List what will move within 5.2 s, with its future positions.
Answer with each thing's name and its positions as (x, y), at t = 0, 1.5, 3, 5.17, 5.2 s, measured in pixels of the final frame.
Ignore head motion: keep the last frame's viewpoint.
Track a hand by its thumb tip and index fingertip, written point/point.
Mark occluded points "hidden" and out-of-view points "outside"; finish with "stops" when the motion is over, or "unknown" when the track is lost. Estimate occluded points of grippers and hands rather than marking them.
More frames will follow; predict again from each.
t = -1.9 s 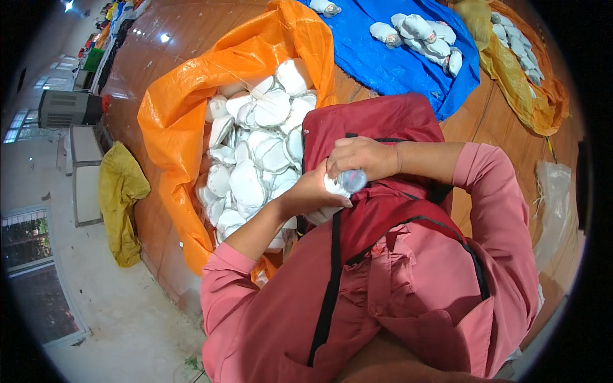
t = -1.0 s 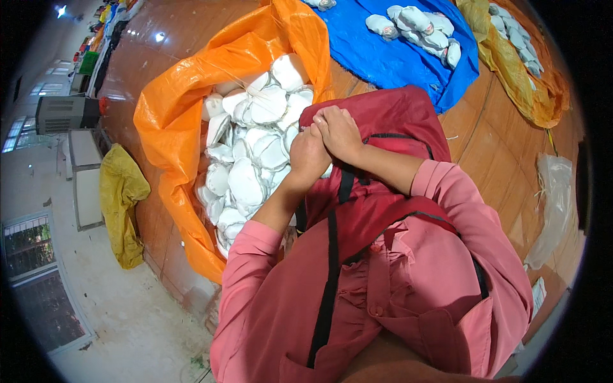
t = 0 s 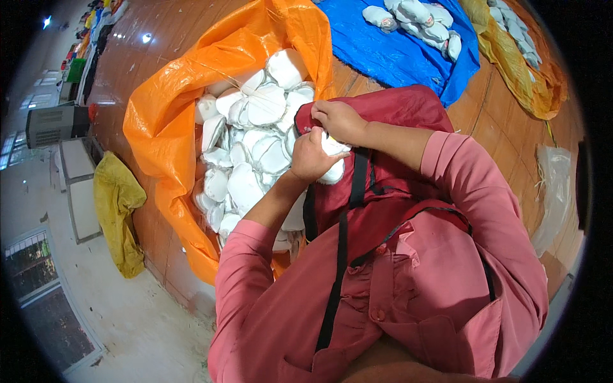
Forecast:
white fabric doll skin with gray patch: (332, 153) (343, 150) (346, 160) (341, 152) (340, 151)
left hand: (347, 155)/(323, 136) (349, 149)/(334, 143) (345, 161)/(344, 143) (321, 133)/(319, 129) (321, 132)/(320, 129)
right hand: (314, 113)/(316, 114) (339, 116)/(329, 112) (354, 160)/(363, 153) (337, 114)/(318, 113) (338, 114)/(320, 112)

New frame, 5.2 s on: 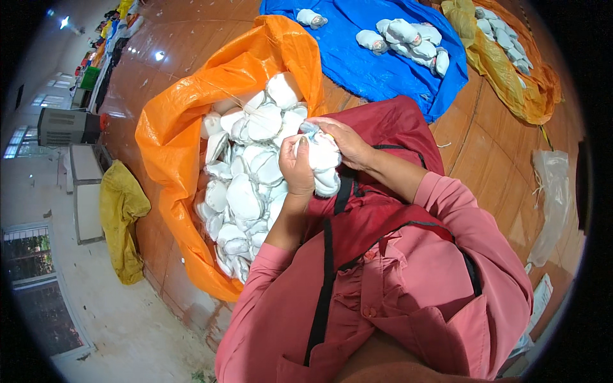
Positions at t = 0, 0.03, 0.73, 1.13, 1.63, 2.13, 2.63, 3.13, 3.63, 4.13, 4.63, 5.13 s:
white fabric doll skin with gray patch: (324, 158) (324, 158) (323, 163) (333, 172) (333, 176) (337, 177) (330, 178) (322, 184) (319, 191) (317, 197) (321, 201) (309, 178)
left hand: (305, 141)/(304, 138) (305, 140)/(305, 138) (303, 144)/(321, 142) (323, 158)/(319, 148) (327, 169)/(317, 160) (333, 170)/(318, 164) (323, 171)/(311, 163) (318, 170)/(309, 155) (320, 173)/(321, 170) (310, 207)/(318, 186) (320, 187)/(316, 188) (294, 154)/(299, 159)
right hand: (320, 124)/(304, 124) (321, 125)/(306, 123) (335, 160)/(321, 132) (337, 161)/(322, 139) (315, 153)/(316, 147) (314, 143)/(315, 145) (324, 164)/(319, 149) (316, 172)/(313, 144) (318, 184)/(317, 149) (326, 207)/(337, 196) (326, 202)/(335, 208) (315, 178)/(326, 178)

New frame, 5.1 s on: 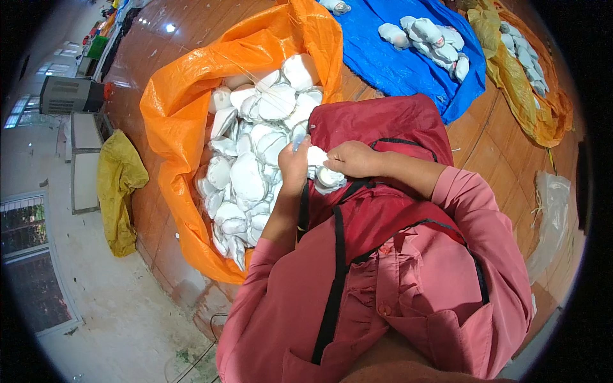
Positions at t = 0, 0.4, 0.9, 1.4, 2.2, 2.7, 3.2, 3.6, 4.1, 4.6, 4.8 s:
white fabric doll skin with gray patch: (319, 165) (312, 162) (319, 167) (314, 158) (337, 173) (351, 182) (343, 182) (313, 150) (315, 153) (328, 162) (328, 159)
left hand: (306, 138)/(310, 144) (299, 133)/(303, 139) (301, 137)/(307, 144) (292, 126)/(298, 133) (326, 171)/(328, 156) (345, 189)/(337, 178) (331, 168)/(326, 168) (300, 128)/(300, 131) (293, 135)/(295, 135) (323, 174)/(309, 159) (333, 176)/(318, 163)
right hand: (326, 165)/(337, 167) (316, 168)/(328, 171) (324, 172)/(335, 172) (320, 158)/(329, 169) (349, 166)/(358, 167) (356, 193)/(361, 181) (336, 178)/(350, 171) (308, 143)/(327, 146) (318, 151)/(333, 155) (342, 155)/(344, 152) (335, 154)/(338, 148)

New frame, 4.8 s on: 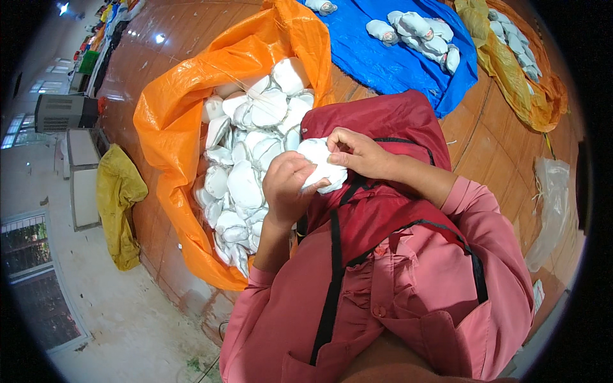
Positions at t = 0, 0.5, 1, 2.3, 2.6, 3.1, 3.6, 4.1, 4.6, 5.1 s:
white fabric doll skin with gray patch: (322, 165) (327, 165) (340, 187) (348, 182) (349, 185) (346, 179) (351, 177) (358, 178) (355, 174) (348, 171)
left hand: (328, 181)/(312, 169) (337, 181)/(320, 170) (340, 190)/(328, 178) (354, 196)/(337, 158) (353, 195)/(345, 172) (350, 179)/(338, 149) (354, 177)/(341, 149) (357, 187)/(348, 173) (352, 187)/(339, 161) (344, 175)/(325, 154)
right hand: (328, 159)/(332, 152) (327, 155)/(325, 149) (331, 172)/(332, 172) (345, 163)/(350, 167) (349, 168)/(357, 171) (342, 167)/(342, 161) (347, 154)/(349, 162) (355, 154)/(355, 162) (358, 156)/(360, 165) (350, 151)/(347, 148)

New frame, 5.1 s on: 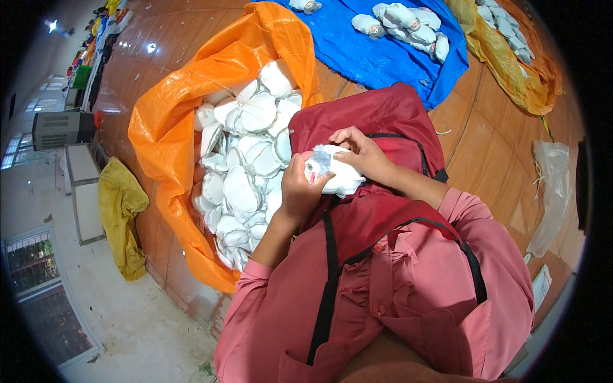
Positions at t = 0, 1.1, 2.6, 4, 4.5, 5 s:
white fabric doll skin with gray patch: (336, 170) (343, 164) (306, 154) (315, 147) (321, 132) (314, 131)
left hand: (332, 175)/(312, 155) (342, 156)/(323, 140) (290, 131)/(297, 130) (308, 136)/(303, 130) (314, 114)/(308, 114) (305, 108)/(305, 112)
right hand: (336, 150)/(333, 148) (340, 137)/(331, 133) (314, 161)/(324, 164) (316, 153)/(331, 141) (327, 135)/(333, 128) (326, 130)/(332, 127)

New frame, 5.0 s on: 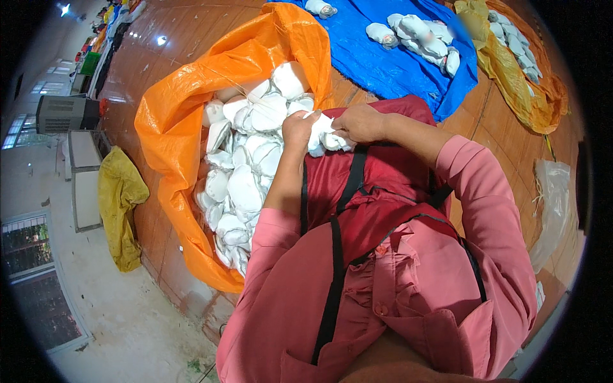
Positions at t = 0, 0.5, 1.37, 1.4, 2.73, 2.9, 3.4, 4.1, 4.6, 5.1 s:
white fabric doll skin with gray patch: (325, 135) (323, 135) (321, 137) (321, 138) (327, 128) (332, 131) (319, 147) (325, 148) (323, 142) (324, 140)
left hand: (318, 111)/(317, 115) (314, 114)/(305, 116) (307, 120)/(308, 116) (307, 119)/(308, 115) (324, 115)/(313, 106) (332, 133)/(315, 113) (308, 132)/(297, 125) (318, 129)/(306, 120) (314, 125)/(309, 121) (313, 121)/(307, 119)
right hand: (337, 135)/(344, 132) (331, 137)/(333, 129) (308, 131)/(302, 116) (307, 131)/(302, 116) (341, 134)/(331, 119) (349, 139)/(337, 125) (325, 155)/(317, 141) (324, 157)/(327, 135) (338, 144)/(326, 133) (332, 147)/(324, 133)

